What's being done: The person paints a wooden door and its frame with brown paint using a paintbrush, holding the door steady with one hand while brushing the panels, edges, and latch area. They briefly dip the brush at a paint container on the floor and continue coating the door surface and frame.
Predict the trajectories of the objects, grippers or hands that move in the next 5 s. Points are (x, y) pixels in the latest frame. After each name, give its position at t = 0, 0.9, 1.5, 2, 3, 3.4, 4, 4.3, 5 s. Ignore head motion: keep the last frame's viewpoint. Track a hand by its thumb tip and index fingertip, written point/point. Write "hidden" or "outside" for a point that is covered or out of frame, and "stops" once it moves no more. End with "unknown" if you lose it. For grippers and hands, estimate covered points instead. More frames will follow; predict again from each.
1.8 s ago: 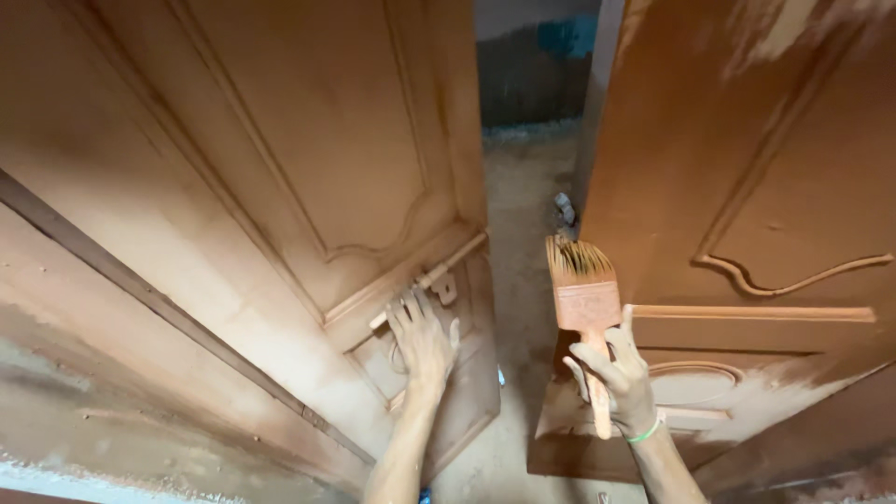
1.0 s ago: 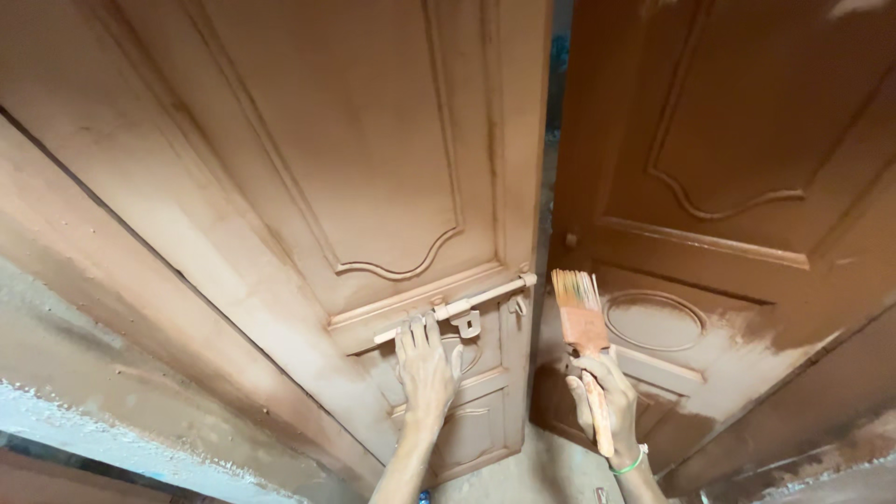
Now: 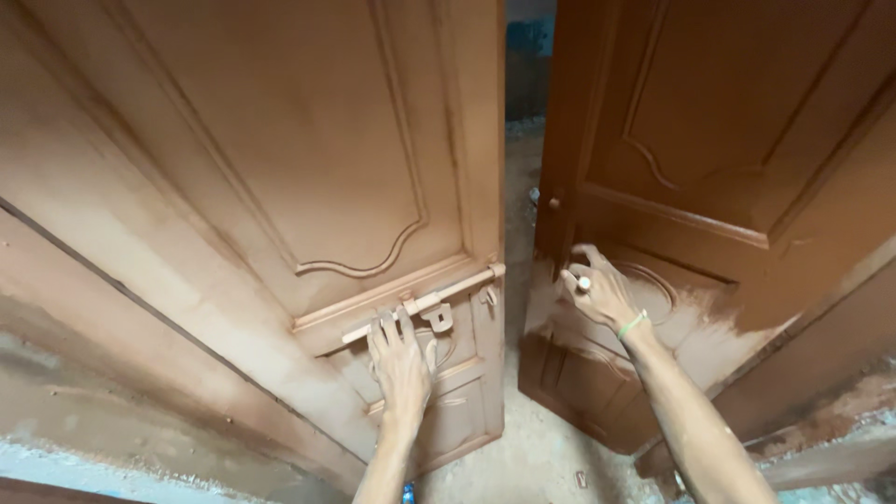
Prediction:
wide paintbrush: (578, 281) (541, 229) (535, 288) (535, 326) (565, 385) (570, 395) (643, 436) (619, 412) (565, 337)
pale wooden door leaf with sliding bolt: (343, 224) (334, 210) (335, 217) (335, 222) (344, 250) (347, 253) (344, 248) (348, 252) (347, 243)
brown painted door leaf with bolt catch: (679, 168) (687, 159) (676, 192) (689, 207) (722, 237) (720, 237) (711, 234) (711, 234) (706, 226)
left hand: (435, 344)/(399, 308) (428, 337)/(396, 300) (422, 329)/(391, 293) (421, 337)/(393, 302) (415, 364)/(399, 342) (412, 366)/(395, 345) (413, 359)/(394, 339) (457, 355)/(443, 326) (486, 322)/(490, 310)
right hand: (563, 276)/(569, 283) (521, 216)/(534, 226) (531, 288)/(537, 287) (528, 318)/(539, 320) (559, 379)/(570, 385) (556, 384)/(573, 390) (619, 423)/(620, 424) (599, 404)/(598, 386) (549, 327)/(547, 311)

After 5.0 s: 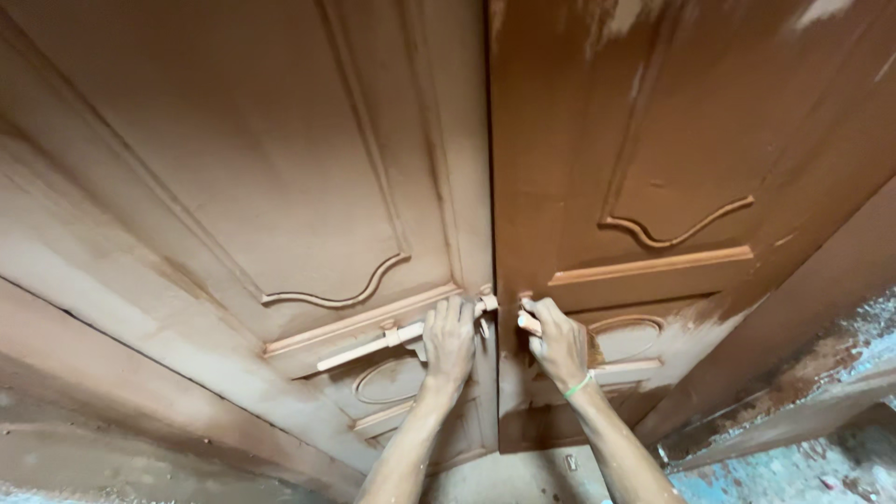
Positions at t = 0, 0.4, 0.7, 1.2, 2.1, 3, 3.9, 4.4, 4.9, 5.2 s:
wide paintbrush: (546, 329) (539, 317) (542, 314) (536, 324) (525, 309) (572, 360) (670, 408) outside outside outside
pale wooden door leaf with sliding bolt: (319, 252) (317, 245) (316, 246) (317, 255) (312, 243) (318, 247) (332, 415) stops
brown painted door leaf with bolt catch: (672, 210) (657, 201) (658, 198) (658, 199) (649, 192) (526, 358) stops
left hand: (467, 320)/(470, 308) (461, 312)/(464, 295) (467, 311)/(466, 292) (479, 310)/(480, 301) (475, 306)/(477, 291) (479, 326)/(475, 301) (618, 415)/(583, 362) (782, 495)/(737, 424) outside/(774, 471) outside/(766, 500)
right hand: (529, 321)/(526, 304) (521, 301)/(525, 294) (510, 294)/(524, 293) (514, 305)/(519, 293) (512, 299)/(513, 279) (560, 364)/(566, 361) (699, 471)/(675, 441) outside outside outside

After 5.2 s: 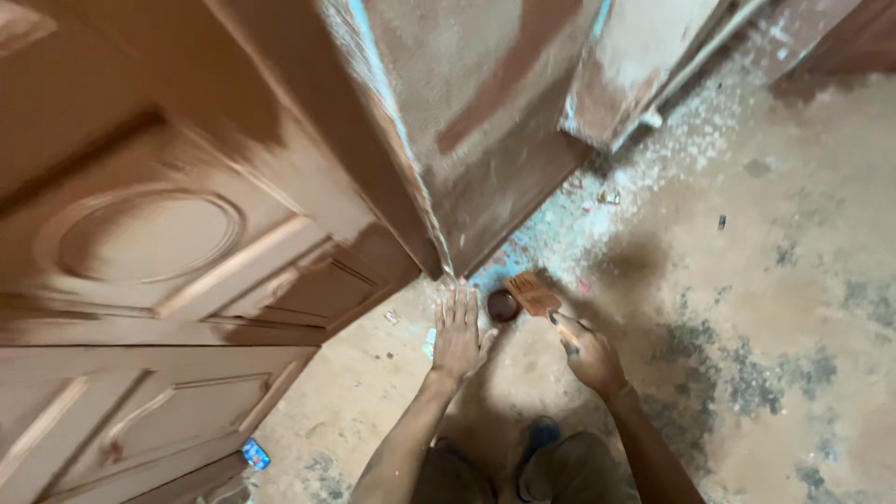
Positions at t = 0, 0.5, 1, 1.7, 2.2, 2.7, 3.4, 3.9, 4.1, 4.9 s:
wide paintbrush: (546, 305) (512, 314) (502, 313) (503, 313) (504, 309) (520, 302) (442, 323) (95, 353) outside outside
left hand: (499, 327)/(471, 281) (504, 328)/(483, 290) (504, 325)/(484, 292) (503, 331)/(479, 294) (495, 328)/(474, 289) (482, 326)/(467, 292) (350, 344)/(298, 319) outside outside outside
right hand: (561, 334)/(550, 308) (520, 322)/(511, 320) (504, 320)/(505, 319) (496, 313)/(503, 307) (499, 308)/(505, 310) (524, 306)/(519, 304) (433, 310)/(422, 300) (172, 375)/(140, 350) (33, 424)/outside outside

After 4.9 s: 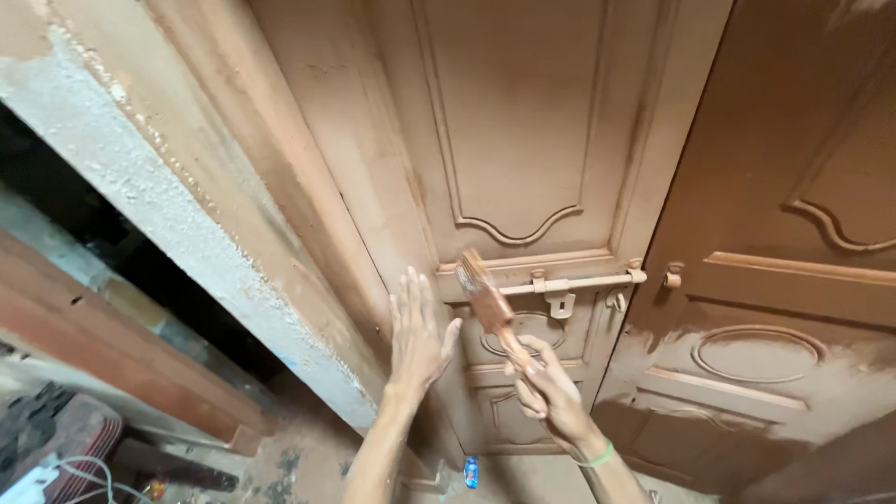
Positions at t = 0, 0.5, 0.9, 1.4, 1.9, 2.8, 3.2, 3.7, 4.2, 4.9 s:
wide paintbrush: (497, 316) (603, 300) (526, 300) (577, 305) (514, 321) (534, 284) (571, 254) (530, 259) (542, 268) (527, 273)
left hand: (460, 320)/(420, 275) (468, 305)/(434, 260) (451, 305)/(417, 262) (446, 313)/(413, 273) (445, 314)/(413, 275) (446, 294)/(416, 249) (441, 290)/(409, 245) (455, 290)/(422, 248) (454, 298)/(421, 257) (460, 293)/(426, 248)
right hand: (530, 366)/(519, 338) (625, 349)/(617, 318) (530, 355)/(539, 326) (593, 351)/(588, 320) (542, 359)/(520, 342) (534, 337)/(541, 301) (591, 304)/(585, 265) (540, 325)/(548, 279) (556, 381)/(549, 309) (540, 291)/(538, 271)

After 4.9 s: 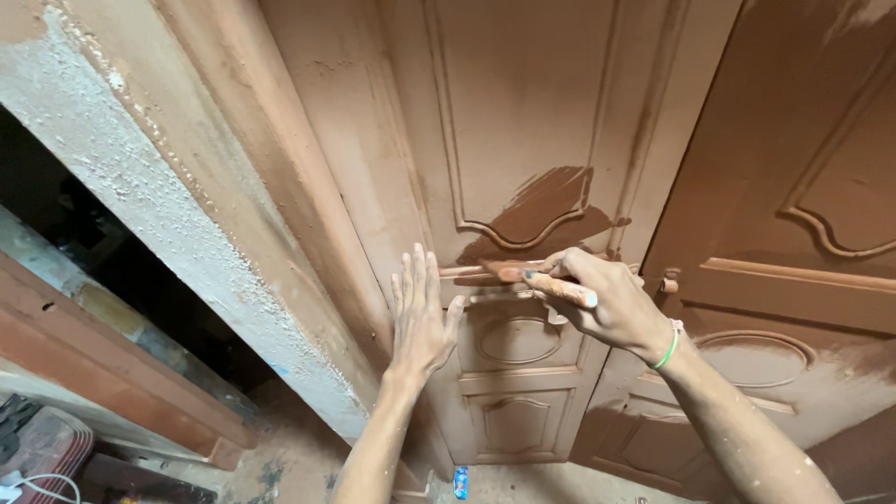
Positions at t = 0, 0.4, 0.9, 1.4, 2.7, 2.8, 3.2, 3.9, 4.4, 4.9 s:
wide paintbrush: (532, 279) (523, 234) (510, 240) (490, 242) (411, 277) (421, 321) (413, 233) (427, 299) (412, 315) (448, 270)
left hand: (460, 298)/(426, 253) (459, 283)/(426, 236) (453, 279)/(418, 230) (441, 282)/(405, 234) (374, 284)/(345, 238) (369, 286)/(346, 239) stops
right hand: (545, 297)/(543, 277) (545, 254)/(514, 230) (532, 288)/(515, 274) (500, 266)/(479, 248) (443, 326)/(416, 307) (447, 359)/(428, 343) (443, 285)/(418, 262) (445, 326)/(424, 308) (431, 352)/(420, 336) (454, 314)/(450, 290)

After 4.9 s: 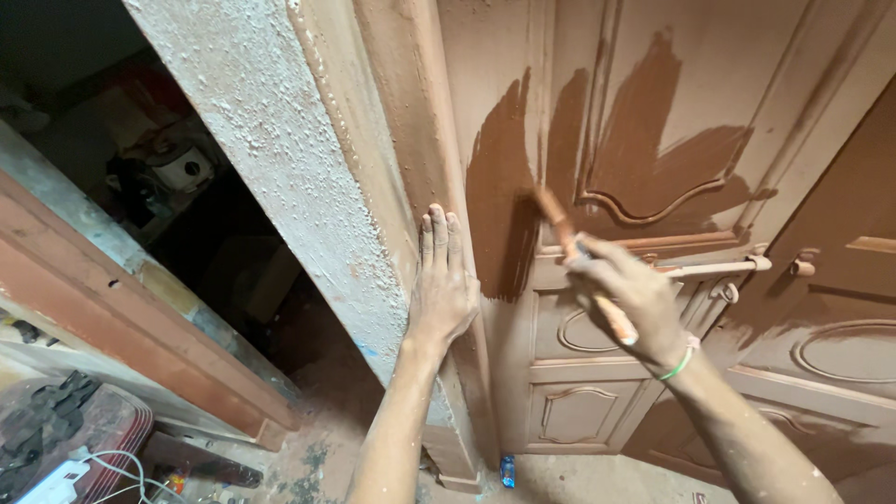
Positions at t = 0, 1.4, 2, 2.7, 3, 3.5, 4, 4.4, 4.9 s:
wide paintbrush: (571, 245) (553, 356) (545, 343) (708, 300) (572, 303) (715, 286) (551, 317) (520, 343) (529, 320)
right hand: (574, 293)/(575, 266) (555, 372)/(554, 362) (548, 379)/(543, 353) (693, 338)/(700, 325) (572, 333)/(573, 321) (701, 321)/(712, 307) (554, 354)/(557, 341) (525, 384)/(514, 370) (531, 354)/(525, 337)

